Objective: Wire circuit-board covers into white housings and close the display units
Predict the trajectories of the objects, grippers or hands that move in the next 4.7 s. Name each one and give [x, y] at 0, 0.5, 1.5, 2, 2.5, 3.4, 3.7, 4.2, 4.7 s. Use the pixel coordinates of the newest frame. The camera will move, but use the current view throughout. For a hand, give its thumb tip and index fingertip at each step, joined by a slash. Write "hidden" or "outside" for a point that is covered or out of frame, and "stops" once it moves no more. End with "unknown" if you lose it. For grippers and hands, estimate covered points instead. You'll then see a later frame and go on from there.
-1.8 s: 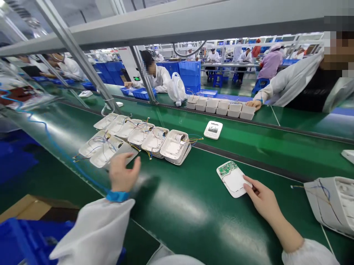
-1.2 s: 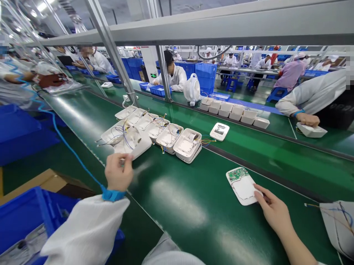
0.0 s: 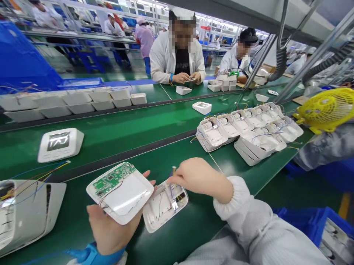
white display cover with green circuit board: [121, 192] [124, 193] [140, 196] [140, 198] [142, 201] [144, 200] [146, 184] [151, 183] [139, 193]
left hand: [93, 199]/[131, 172] [116, 202]/[126, 183] [147, 205]/[149, 189] [148, 205]/[151, 189] [147, 209]/[154, 186] [148, 206]/[155, 188] [133, 203]/[138, 174] [160, 204]/[152, 175] [145, 215]/[143, 180]
right hand: [167, 179]/[182, 181] [147, 186]/[147, 190] [148, 190]/[153, 191] [149, 188]/[154, 191] [148, 192]/[142, 172] [150, 190]/[148, 171] [152, 186]/[158, 177] [149, 197]/[145, 195] [161, 190]/[165, 191]

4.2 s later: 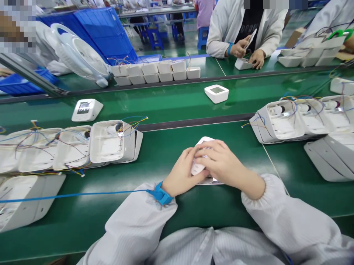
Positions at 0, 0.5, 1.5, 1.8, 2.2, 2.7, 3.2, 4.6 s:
white display cover with green circuit board: [202, 153] [193, 157] [189, 154] [191, 154] [193, 156] [196, 155] [194, 155] [213, 174]
left hand: [207, 174]/[202, 146] [198, 177]/[196, 148] [191, 173]/[195, 148] [193, 172]/[197, 149] [194, 172]/[199, 150] [197, 173]/[201, 150] [196, 173]/[199, 150] [209, 196]/[218, 164]
right hand: [201, 164]/[198, 161] [207, 162]/[210, 165] [201, 157]/[200, 158] [201, 159]/[201, 160] [202, 159]/[203, 162] [201, 159]/[204, 161] [208, 186]/[209, 183] [211, 149]/[207, 149]

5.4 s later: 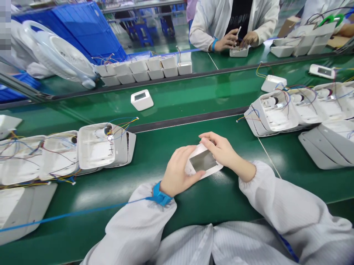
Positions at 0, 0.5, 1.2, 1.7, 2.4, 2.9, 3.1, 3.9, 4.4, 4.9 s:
white display cover with green circuit board: [204, 161] [197, 168] [201, 172] [178, 177] hidden hidden hidden hidden [170, 139] [123, 84]
white housing with wires: [204, 159] [198, 157] [199, 161] [186, 161] [173, 160] [150, 149] [140, 175] [130, 175] [181, 139] [125, 88]
left hand: [203, 170]/[197, 147] [194, 162]/[194, 150] [199, 168]/[197, 154] [193, 163]/[193, 151] [184, 155]/[186, 147] [178, 150]/[171, 136] [194, 162]/[180, 141] [192, 158]/[179, 143] [195, 163]/[196, 150] [200, 166]/[202, 161]
right hand: [201, 141]/[199, 139] [201, 147]/[198, 138] [200, 148]/[203, 148] [202, 146]/[199, 138] [199, 146]/[197, 138] [198, 152]/[197, 139] [196, 160]/[191, 146] [194, 157]/[190, 145] [216, 124]/[214, 127] unknown

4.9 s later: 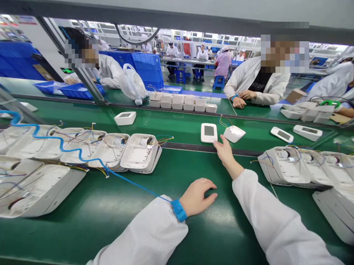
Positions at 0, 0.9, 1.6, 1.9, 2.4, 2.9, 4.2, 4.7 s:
white housing with wires: [235, 134] [221, 145] [217, 184] [220, 188] [221, 191] [219, 194] stops
white display cover with green circuit board: [282, 135] [282, 135] [282, 135] [282, 135] [282, 135] [282, 135] [239, 131] [196, 189]
left hand: [216, 195]/[218, 190] [202, 175]/[206, 171] [206, 183]/[207, 170] [207, 185]/[210, 172] [207, 186]/[213, 175] [210, 189]/[213, 175] [215, 192]/[215, 176] [207, 186]/[216, 174]

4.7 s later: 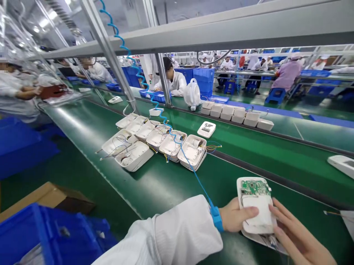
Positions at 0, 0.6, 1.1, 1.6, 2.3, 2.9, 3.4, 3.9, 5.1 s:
white display cover with green circuit board: [256, 205] [261, 187] [352, 203] outside [345, 211] [342, 211] [329, 213] [327, 214] [311, 208]
left hand: [258, 209]/[267, 200] [241, 181]/[261, 190] [254, 200]/[267, 200] [255, 201]/[268, 204] [265, 223]/[272, 204] [266, 224]/[269, 206] [264, 227]/[270, 214] [266, 229]/[272, 222] [266, 223]/[272, 214]
right hand: [277, 232]/[270, 209] [290, 247]/[281, 244] [273, 211]/[259, 200] [266, 216]/[260, 203] [264, 215]/[269, 225] [270, 212]/[271, 224] [272, 217]/[275, 196] [270, 216]/[275, 200] [272, 211]/[276, 201]

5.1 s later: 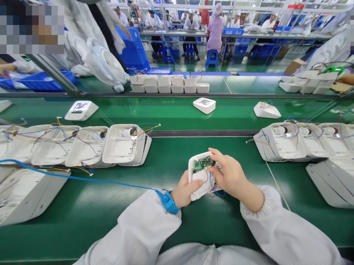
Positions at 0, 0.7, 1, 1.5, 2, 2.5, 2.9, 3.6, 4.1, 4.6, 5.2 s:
white display cover with green circuit board: [201, 173] [206, 165] [195, 163] [197, 165] [195, 166] [196, 164] [198, 164] [196, 160] [201, 164] stops
left hand: [205, 181]/[211, 169] [214, 187]/[204, 151] [202, 181]/[196, 151] [202, 184]/[203, 157] [200, 186]/[202, 160] [199, 180]/[203, 158] [201, 181]/[205, 158] [198, 177]/[203, 158] [203, 179]/[207, 159] [202, 178]/[202, 157] [203, 179]/[203, 156]
right hand: [211, 167]/[210, 158] [208, 176]/[204, 171] [213, 165]/[214, 164] [212, 171]/[210, 169] [205, 170]/[203, 170] [206, 168]/[205, 169] [206, 169]/[207, 171] [205, 169]/[205, 170] [205, 169]/[208, 173] [216, 166]/[213, 165] [211, 180]/[213, 185]

